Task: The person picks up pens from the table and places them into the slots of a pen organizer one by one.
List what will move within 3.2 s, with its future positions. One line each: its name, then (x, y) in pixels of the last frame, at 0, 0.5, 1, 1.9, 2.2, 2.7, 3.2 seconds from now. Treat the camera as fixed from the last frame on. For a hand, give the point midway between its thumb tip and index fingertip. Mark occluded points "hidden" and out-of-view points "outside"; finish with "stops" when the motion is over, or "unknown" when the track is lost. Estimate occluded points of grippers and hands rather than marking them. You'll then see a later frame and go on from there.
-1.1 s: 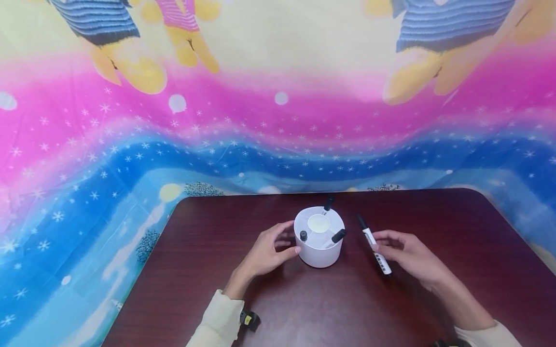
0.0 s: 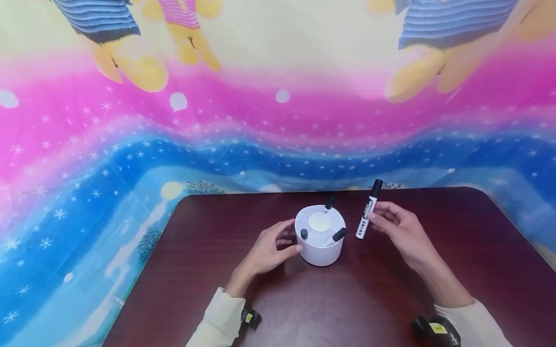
white marker with black cap: (369, 209) (362, 202) (356, 200) (351, 206) (350, 208) (342, 217) (341, 228)
right hand: (372, 212) (365, 205) (360, 203) (354, 209) (352, 212) (352, 212) (358, 208)

